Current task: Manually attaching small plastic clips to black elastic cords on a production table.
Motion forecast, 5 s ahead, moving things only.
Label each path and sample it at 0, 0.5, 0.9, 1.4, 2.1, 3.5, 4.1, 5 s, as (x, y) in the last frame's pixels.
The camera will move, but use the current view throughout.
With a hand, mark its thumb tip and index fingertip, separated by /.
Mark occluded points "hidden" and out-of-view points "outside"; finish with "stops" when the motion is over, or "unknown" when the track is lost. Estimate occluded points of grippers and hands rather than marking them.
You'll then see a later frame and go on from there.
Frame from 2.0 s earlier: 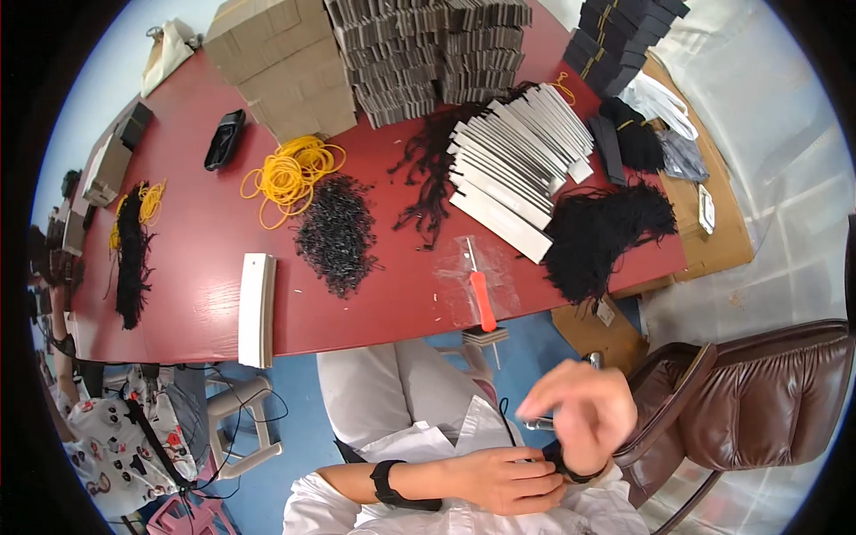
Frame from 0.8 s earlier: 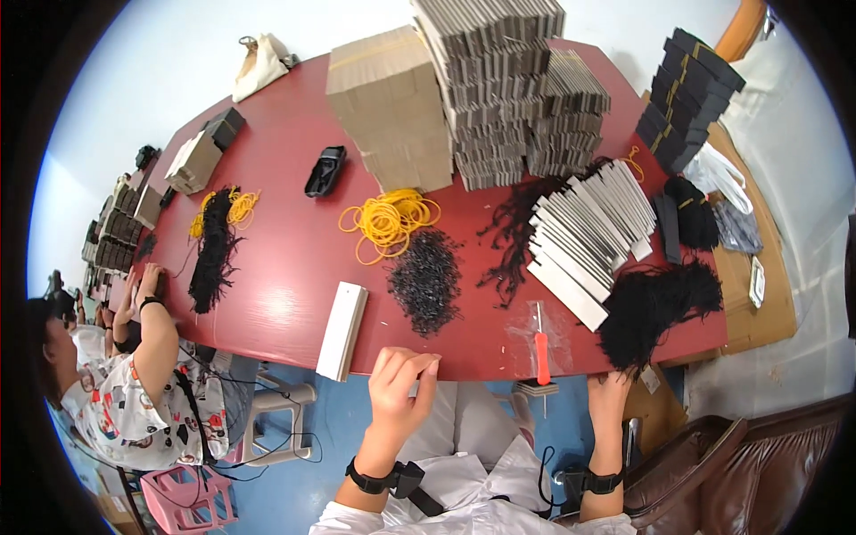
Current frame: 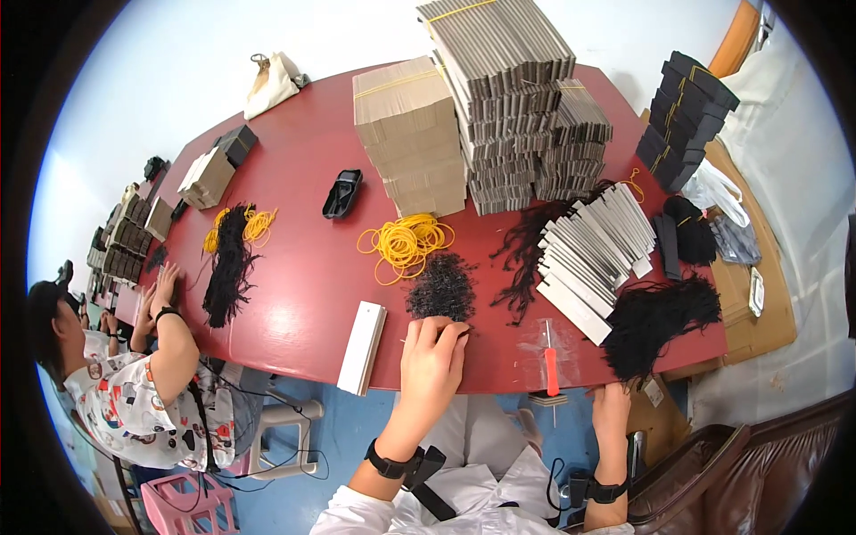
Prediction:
black elastic cord: hidden hidden hidden hidden hidden (582, 361) (573, 366) (571, 375)
small black clip: hidden hidden hidden hidden (486, 359) (487, 375) (491, 379) (501, 384)
left hand: (460, 341)/(462, 333) (462, 338)/(469, 331) (464, 334)/(466, 329) (454, 336)/(456, 331) (479, 362)/(478, 358) (471, 380)/(478, 377) (479, 386)/(485, 382) (482, 392)/(492, 385)
right hand: (600, 387)/(598, 383) (639, 393)/(641, 404) (627, 347)/(624, 340) (624, 343)/(624, 337) (632, 360)/(631, 359) (577, 377)/(564, 373) (590, 399)/(575, 396) (563, 380)/(566, 376)

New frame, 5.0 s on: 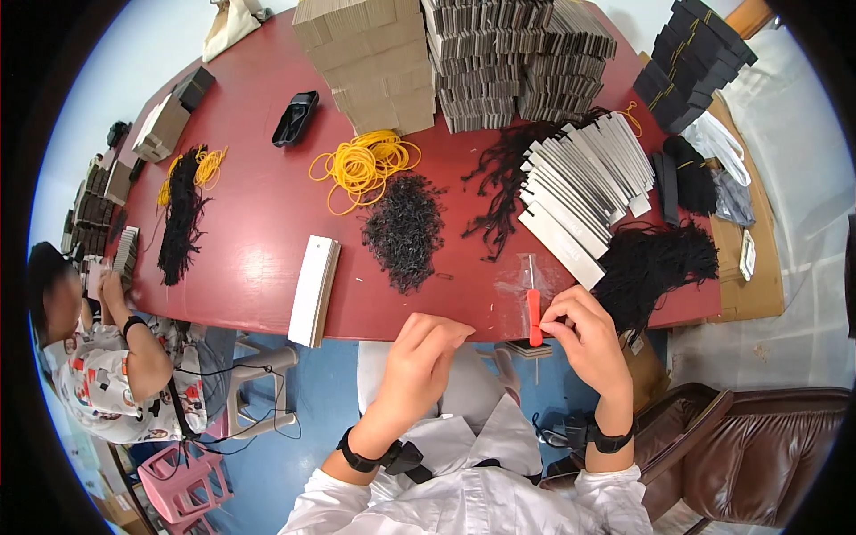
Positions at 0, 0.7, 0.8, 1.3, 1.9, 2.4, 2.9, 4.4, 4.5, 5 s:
black elastic cord: (556, 322) (552, 372) (550, 370) (543, 330) (555, 333) (558, 330) (560, 326) (479, 376) (501, 397) (488, 390)
small black clip: (475, 330) (537, 373) (527, 367) (503, 346) (502, 347) (503, 346) (508, 351) hidden hidden hidden
left hand: (453, 339)/(465, 331) (515, 379)/(527, 369) (510, 375)/(515, 366) (489, 358)/(489, 344) (484, 352)/(479, 332) (487, 352)/(481, 332) (495, 360)/(489, 336) (399, 340)/(394, 343) (443, 376)/(438, 377) (459, 371)/(463, 372)
right hand: (547, 328)/(551, 322) (570, 371)/(575, 357) (554, 378)/(560, 360) (528, 367)/(533, 335) (518, 374)/(521, 356) (519, 373)/(522, 354) (518, 362)/(520, 349) (523, 424)/(512, 416) (522, 402)/(520, 394) (508, 420)/(514, 417)

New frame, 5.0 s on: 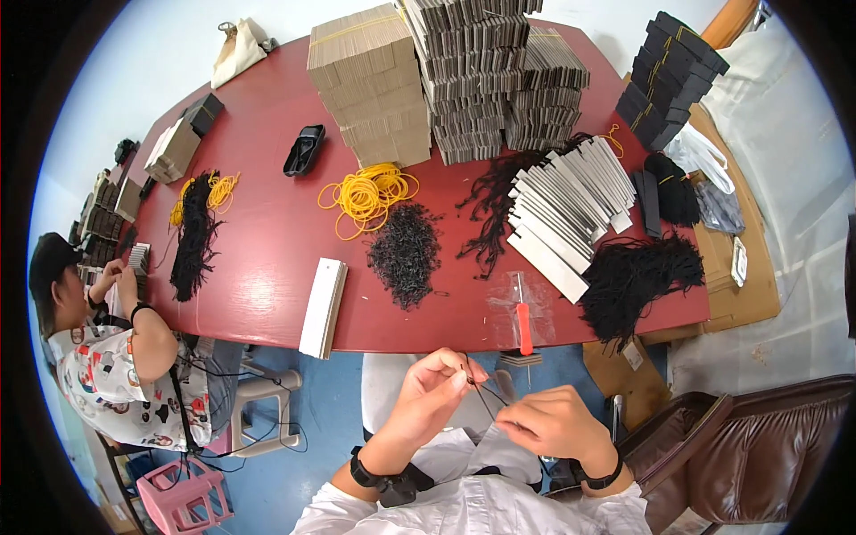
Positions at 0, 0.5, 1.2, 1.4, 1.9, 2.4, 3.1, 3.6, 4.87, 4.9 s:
black elastic cord: (484, 395) (493, 417) (503, 400) (503, 400) (504, 408) (492, 406) (494, 388) (502, 383) (508, 370) (510, 371)
left hand: (457, 376)/(461, 378) (491, 430)/(491, 426) (495, 401)/(495, 395) (499, 404)/(499, 400) (502, 411)/(501, 409) (497, 408)/(499, 411) (476, 376)/(483, 384) (477, 365)/(499, 358) (497, 379)/(505, 368) (500, 382)/(507, 368)
right hand: (505, 425)/(510, 421) (502, 412)/(497, 395) (503, 400)/(509, 392) (504, 401)/(510, 395) (510, 405)/(511, 399) (505, 403)/(514, 394) (514, 383)/(522, 378) stops

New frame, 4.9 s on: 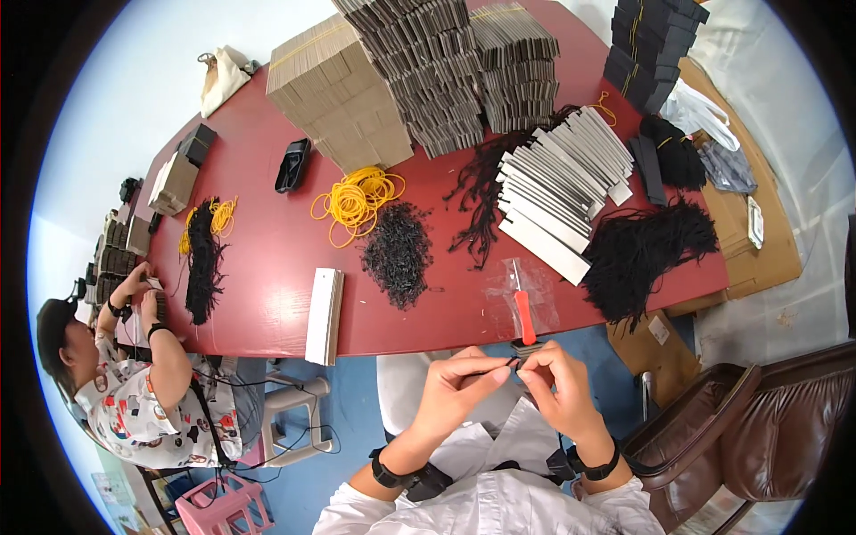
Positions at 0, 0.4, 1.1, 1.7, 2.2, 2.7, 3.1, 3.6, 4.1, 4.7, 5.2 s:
black elastic cord: (512, 362) (503, 387) (509, 394) (505, 379) (499, 373) (494, 375) (503, 375) (498, 378) (490, 385) (516, 400) (526, 389)
small black clip: hidden hidden hidden hidden hidden hidden hidden hidden hidden (532, 400) (560, 393)
left hand: (502, 375)/(509, 359) (518, 402)/(519, 392) (508, 400)/(515, 397) (507, 388)/(515, 382) (504, 376)/(503, 369) (505, 381)/(504, 379) (503, 376)/(506, 375) (510, 380)/(513, 375) (510, 380)/(515, 377) (499, 394)/(502, 383) (489, 390)/(494, 370)
right hand: (522, 371)/(530, 367) (524, 389)/(530, 383) (519, 390)/(526, 385) (526, 392)/(520, 376) (520, 378)/(524, 371) (521, 383)/(521, 374) (522, 383)/(516, 366) (530, 382)/(524, 368) (515, 390)/(513, 367) (533, 403)/(539, 398) (562, 398)/(566, 392)

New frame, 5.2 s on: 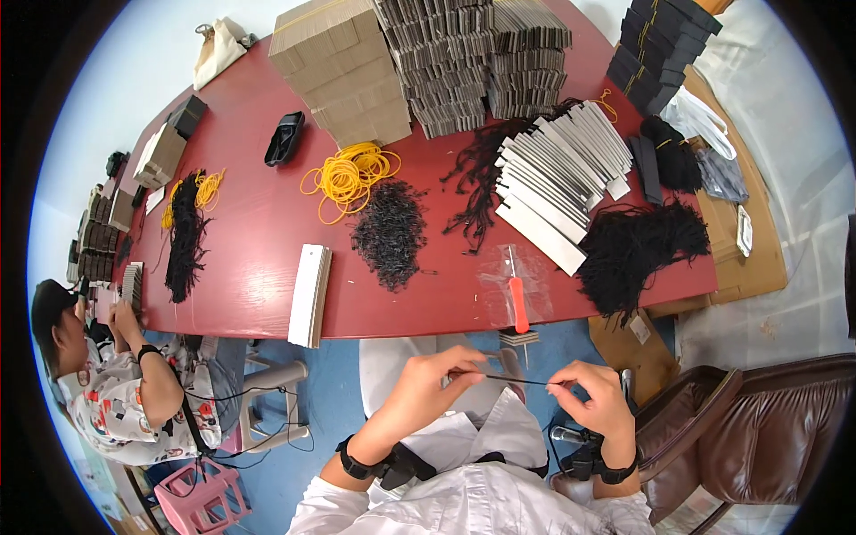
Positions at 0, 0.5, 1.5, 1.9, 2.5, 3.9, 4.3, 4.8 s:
black elastic cord: (516, 380) (530, 387) (532, 357) (533, 359) (539, 371) (530, 396) (507, 408) (471, 347)
small black clip: (550, 385) (573, 392) hidden hidden hidden hidden hidden hidden
paper hang tag: hidden hidden hidden hidden (528, 380) (528, 380) (526, 408) (517, 398)
left hand: (478, 380)/(484, 359) (485, 362)/(490, 353) (506, 356)/(505, 351) (500, 353)/(511, 345) (510, 376)/(514, 371) (523, 406)/(529, 397) (511, 414)/(515, 404) (419, 322)/(422, 299)
right hand: (552, 390)/(556, 384) (579, 392)/(584, 389) (554, 362)/(553, 361) (552, 366)/(551, 366) (547, 370)/(545, 370) (531, 403)/(539, 372) (503, 420)/(501, 392) (534, 409)/(513, 395)

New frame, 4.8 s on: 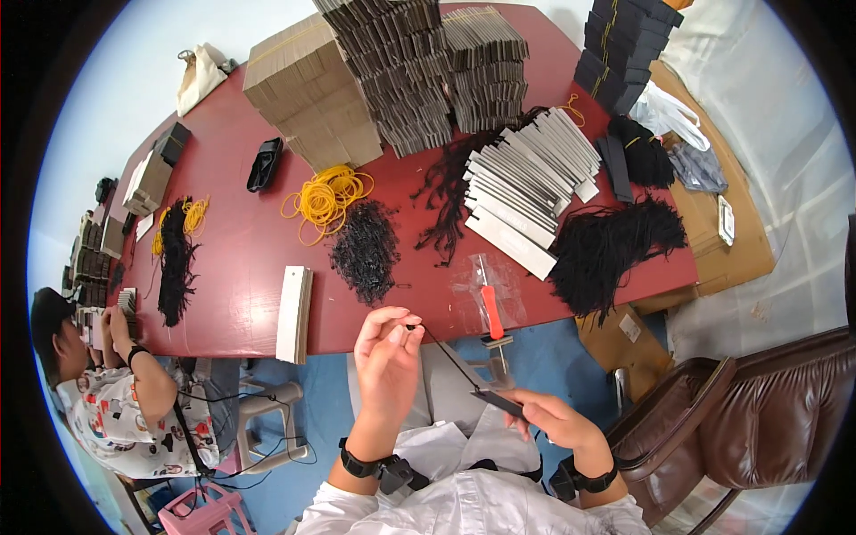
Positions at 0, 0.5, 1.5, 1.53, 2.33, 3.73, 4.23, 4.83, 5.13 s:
black elastic cord: (448, 354) (441, 266) (445, 243) (445, 243) hidden hidden hidden hidden hidden
paper hang tag: (498, 401) (500, 252) (498, 231) stops
black elastic cord: hidden hidden hidden hidden (525, 284) (512, 285) (506, 283) stops
left hand: (396, 332)/(398, 311) (422, 314)/(418, 281) (405, 283)/(401, 278) (405, 285)/(400, 281) (410, 318)/(413, 314) (425, 326)/(419, 311) (420, 324)/(414, 310) (423, 329)/(414, 314) (426, 333)/(417, 315)
right hand: (517, 412)/(495, 399) (516, 264)/(530, 239) (531, 232)/(548, 212) (538, 233)/(553, 216) (530, 284)/(536, 278) (452, 314)/(448, 295) (441, 327)/(439, 301) stops

